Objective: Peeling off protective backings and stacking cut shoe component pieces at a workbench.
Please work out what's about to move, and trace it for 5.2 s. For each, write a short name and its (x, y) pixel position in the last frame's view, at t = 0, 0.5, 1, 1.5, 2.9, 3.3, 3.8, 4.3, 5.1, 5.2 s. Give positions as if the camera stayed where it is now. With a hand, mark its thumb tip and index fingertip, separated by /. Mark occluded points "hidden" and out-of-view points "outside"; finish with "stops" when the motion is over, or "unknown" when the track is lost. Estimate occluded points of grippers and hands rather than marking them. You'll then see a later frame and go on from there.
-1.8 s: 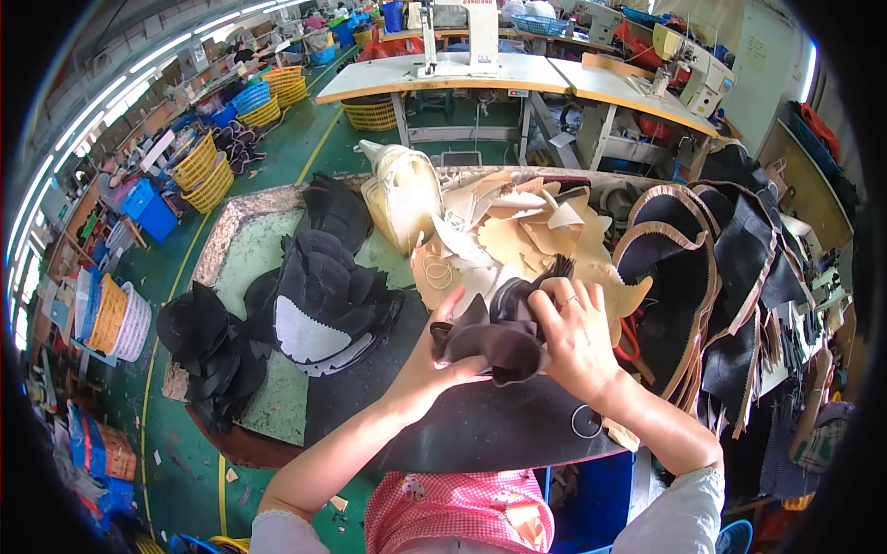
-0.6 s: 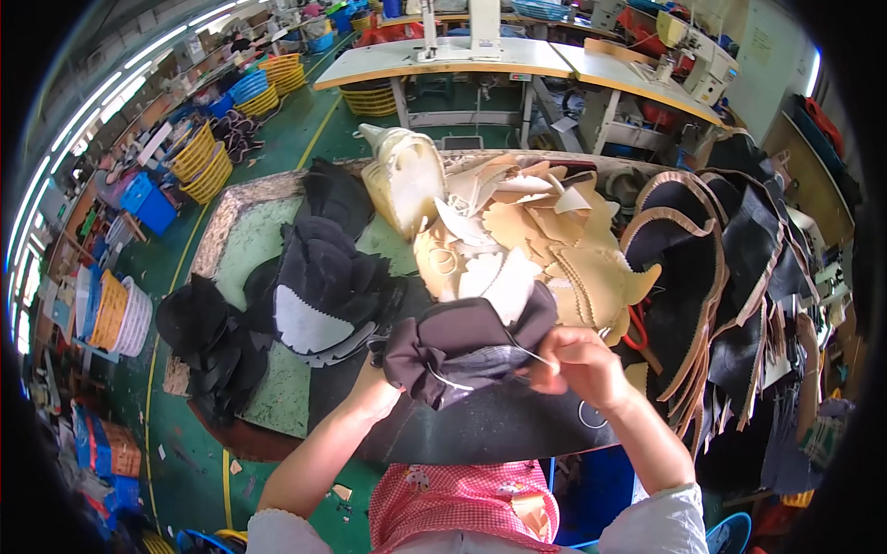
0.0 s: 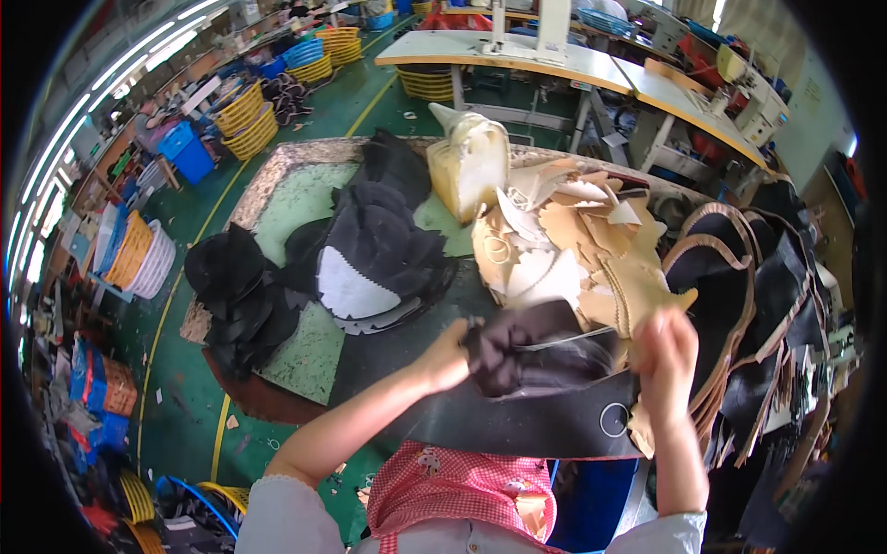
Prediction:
bundle of brown film-backed pieces: (538, 350) (526, 393) (512, 384) (524, 381) (523, 380) (520, 368) (548, 354) (582, 343) (632, 268) (629, 268)
folded dark brown piece: hidden hidden (510, 343) (603, 314) (606, 325) (555, 328) hidden hidden hidden hidden
left hand: (497, 345)/(508, 328) (501, 380)/(516, 360) (500, 362)/(503, 349) (486, 384)/(498, 333) (475, 393)/(483, 344) (494, 390)/(488, 340) (470, 365)/(478, 343) (549, 361)/(545, 324) (372, 327)/(394, 281) (366, 322)/(388, 285)
right hand: (647, 326)/(646, 344) (730, 296)/(737, 303) (519, 369)/(532, 346) (619, 325)/(613, 305) (625, 364)/(620, 342) (533, 390)/(551, 345) (588, 356)/(588, 333) (578, 446)/(635, 386) (646, 314)/(645, 302) (643, 309)/(642, 304)

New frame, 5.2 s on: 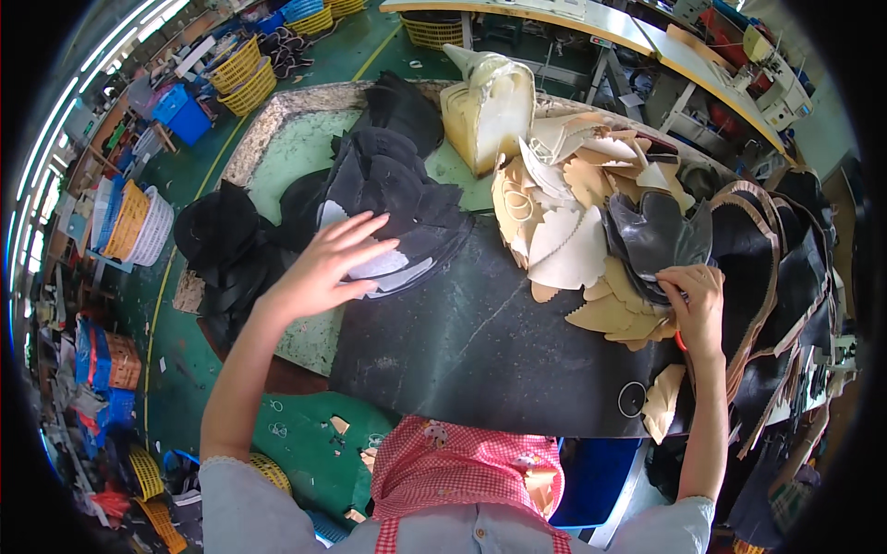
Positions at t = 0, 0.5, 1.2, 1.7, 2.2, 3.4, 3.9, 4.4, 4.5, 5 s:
black shoe upper with white toe patch: (374, 216) (462, 352) (469, 309) stops
brown shoe lining piece: hidden (610, 269) (555, 328) (550, 341) (555, 345) (540, 387) (549, 387) (494, 356) (513, 375) (469, 443)
clear backing film: hidden hidden hidden hidden hidden (552, 389) (571, 379) hidden hidden hidden
left hand: (373, 286)/(397, 245) (500, 433)/(514, 384) (514, 421)/(511, 414) (526, 408)/(527, 400) (527, 403)/(515, 412) (527, 395)/(530, 389) (540, 367)/(527, 370) (478, 349)/(468, 365) (527, 451)/(528, 418) (439, 414)/(445, 410)
right hand: (668, 285)/(668, 279) (602, 316)/(604, 302) (550, 378)/(553, 367) (548, 409)/(540, 391) (545, 400)/(544, 393) (555, 385)/(553, 390) (593, 362)/(595, 384) (608, 470)/(549, 451) (602, 385)/(521, 399) (517, 429)/(508, 411)

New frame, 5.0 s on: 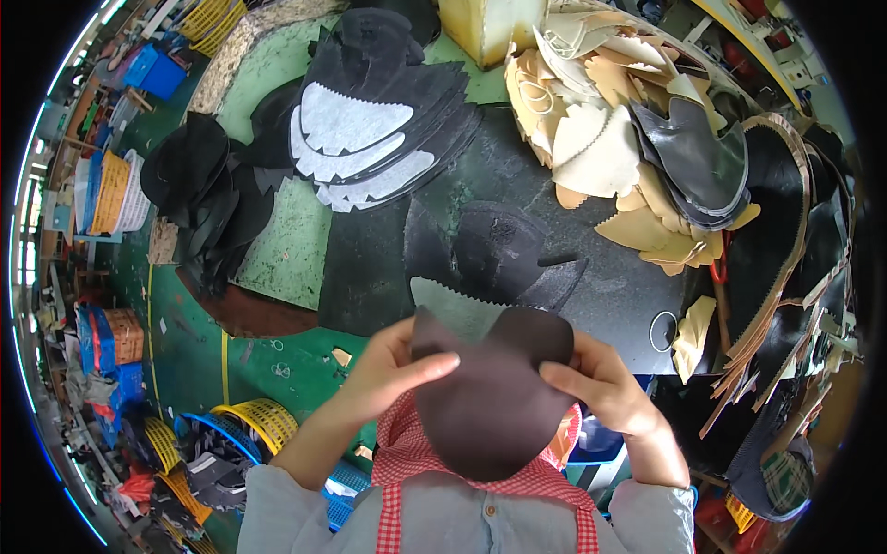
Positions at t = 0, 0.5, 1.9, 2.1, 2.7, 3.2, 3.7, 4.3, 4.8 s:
brown shoe lining piece: (491, 392) (463, 290) (480, 274) (476, 275) (478, 279) (491, 288) stops
black shoe upper with white toe patch: (363, 86) (363, 86) (363, 86) (363, 86) (363, 86) (363, 86) (356, 75) (384, 72) (368, 91)
left hand: (449, 352)/(456, 346) (412, 254)/(395, 262) (503, 343)/(522, 274) (505, 344)/(521, 274) (542, 387)/(572, 331) (379, 203)/(376, 134) (325, 130)/(341, 111) (291, 191)/(308, 140) (388, 157)/(407, 113)
right hand: (544, 368)/(531, 344) (523, 267)/(541, 266) (582, 278)/(589, 264) (562, 298)/(568, 284) (581, 289)/(591, 278) (694, 234)/(698, 195) (693, 201)/(690, 191) (695, 202)/(692, 190) (709, 201)/(706, 188)

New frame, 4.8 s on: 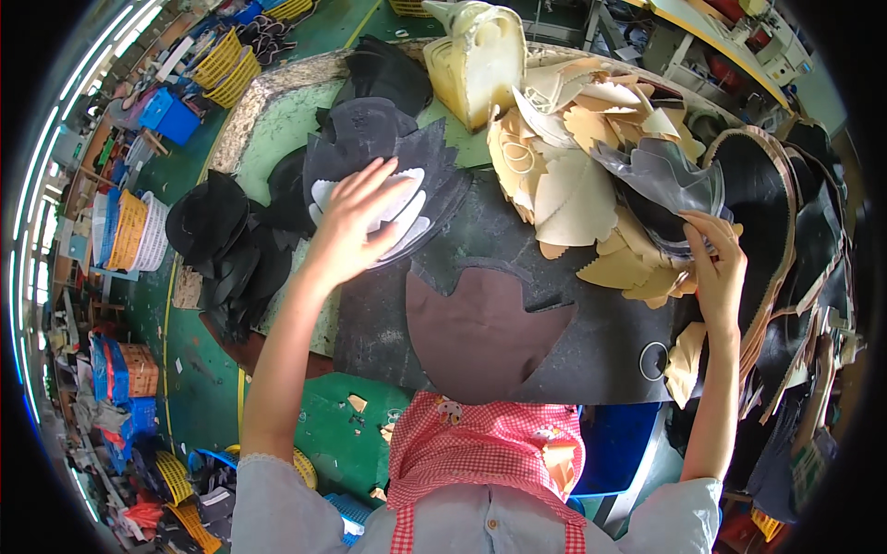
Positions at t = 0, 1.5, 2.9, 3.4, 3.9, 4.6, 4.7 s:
black shoe upper with white toe patch: (374, 159) (451, 300) stops
brown shoe lining piece: (663, 176) (555, 296) (533, 345) (530, 334) (533, 380) (473, 335) (473, 334)
clear backing film: hidden hidden (570, 316) (636, 343) hidden hidden hidden
left hand: (394, 220)/(408, 180) (531, 370)/(534, 363) (528, 314)/(514, 326) (464, 274)/(477, 290) (476, 423)/(483, 413) (410, 306)/(400, 313) (414, 301)/(403, 306)
right hand: (689, 232)/(686, 220) (552, 369)/(548, 348) (590, 320)/(599, 314) (672, 336)/(658, 343) (605, 325)/(533, 350) (518, 321)/(535, 317) (518, 314)/(535, 310)

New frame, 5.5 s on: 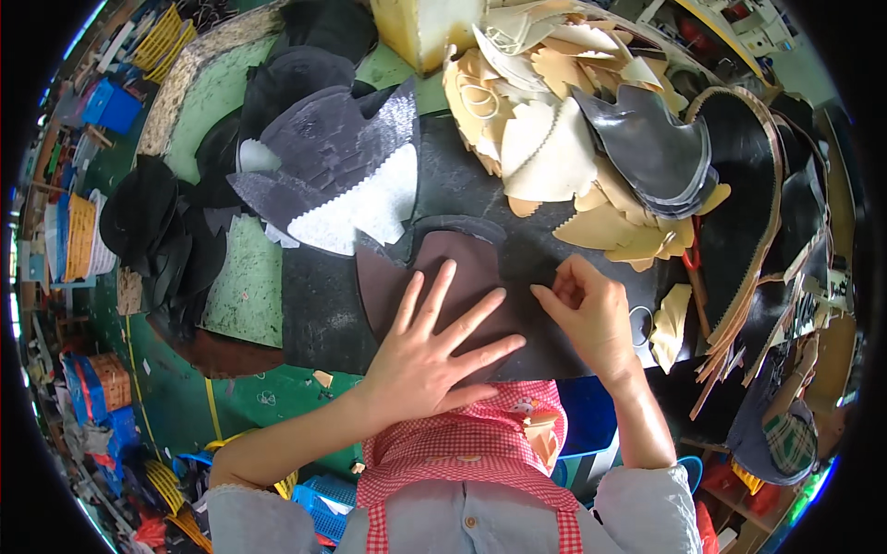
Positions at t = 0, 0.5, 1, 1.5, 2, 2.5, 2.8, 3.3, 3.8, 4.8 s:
black shoe upper with white toe patch: (337, 166) (337, 166) (331, 153) (457, 306) (447, 286) stops
brown shoe lining piece: hidden hidden (665, 143) (649, 133) (567, 230) (575, 245) (577, 271) (552, 313) (547, 301) (528, 331)
clear backing film: hidden hidden hidden hidden hidden hidden hidden (540, 301) (555, 307) (559, 279)
left hand: (493, 386)/(514, 331) (440, 301)/(425, 224) (317, 227)/(357, 160) (429, 383)/(472, 331) (536, 309)/(526, 320) (532, 319)/(533, 310) (505, 296)/(489, 317) (493, 314)/(504, 313) (525, 327)/(521, 320) (452, 247)/(481, 232)
right hand: (542, 294)/(565, 288) (458, 371)/(476, 279) (458, 321)/(460, 254) (658, 190)/(654, 176) (567, 288)/(568, 269) (558, 322)/(559, 300) (544, 313)/(545, 300) (563, 311)/(549, 319) (548, 314)/(556, 311) (593, 275)/(602, 270)

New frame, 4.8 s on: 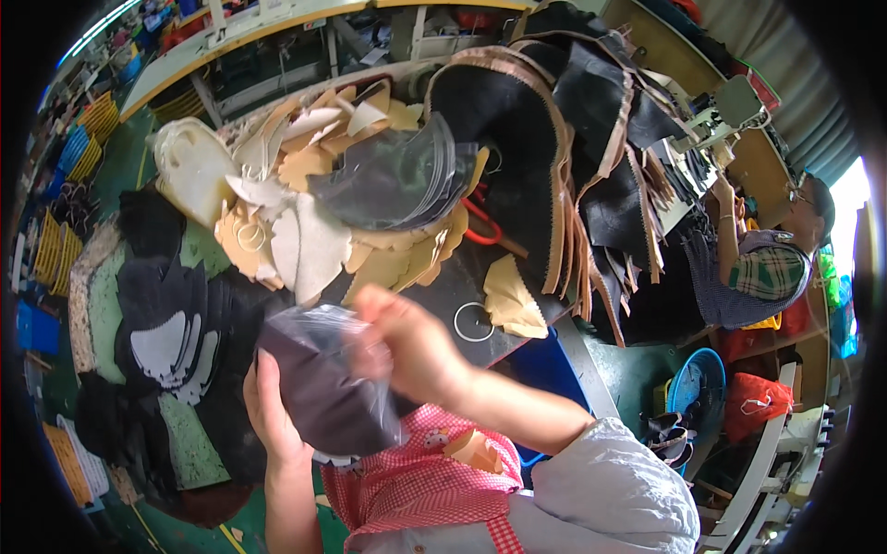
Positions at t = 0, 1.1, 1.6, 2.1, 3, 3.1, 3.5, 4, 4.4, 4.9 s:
brown shoe lining piece: (330, 388) (343, 435) (315, 405) (317, 397) (324, 400) (326, 407) (326, 407) (326, 407) hidden hidden
black shoe upper with white toe patch: (159, 316) (159, 316) (159, 316) (159, 316) (159, 316) (159, 316) (165, 307) (168, 300) (301, 398) (291, 399)
brown shoe lining piece: hidden hidden hidden hidden (371, 188) (371, 188) (365, 187) (367, 182) (314, 309) (314, 341)
left hand: (260, 356)/(283, 335) (306, 451)/(289, 446) (279, 414)/(264, 415) (391, 427)/(342, 370) (317, 408)/(261, 361) (261, 399)/(215, 355) (196, 365)/(183, 326) (150, 349)/(148, 334) (369, 428)/(363, 420) (363, 404)/(359, 393)
right hand: (370, 320)/(372, 312) (372, 427)/(363, 406) (336, 374)/(354, 359) (364, 363)/(368, 344) (352, 367)/(325, 324) (397, 297)/(364, 271) (415, 226)/(409, 216) (414, 211)/(407, 203) (378, 339)/(372, 330) (381, 401)/(363, 385)

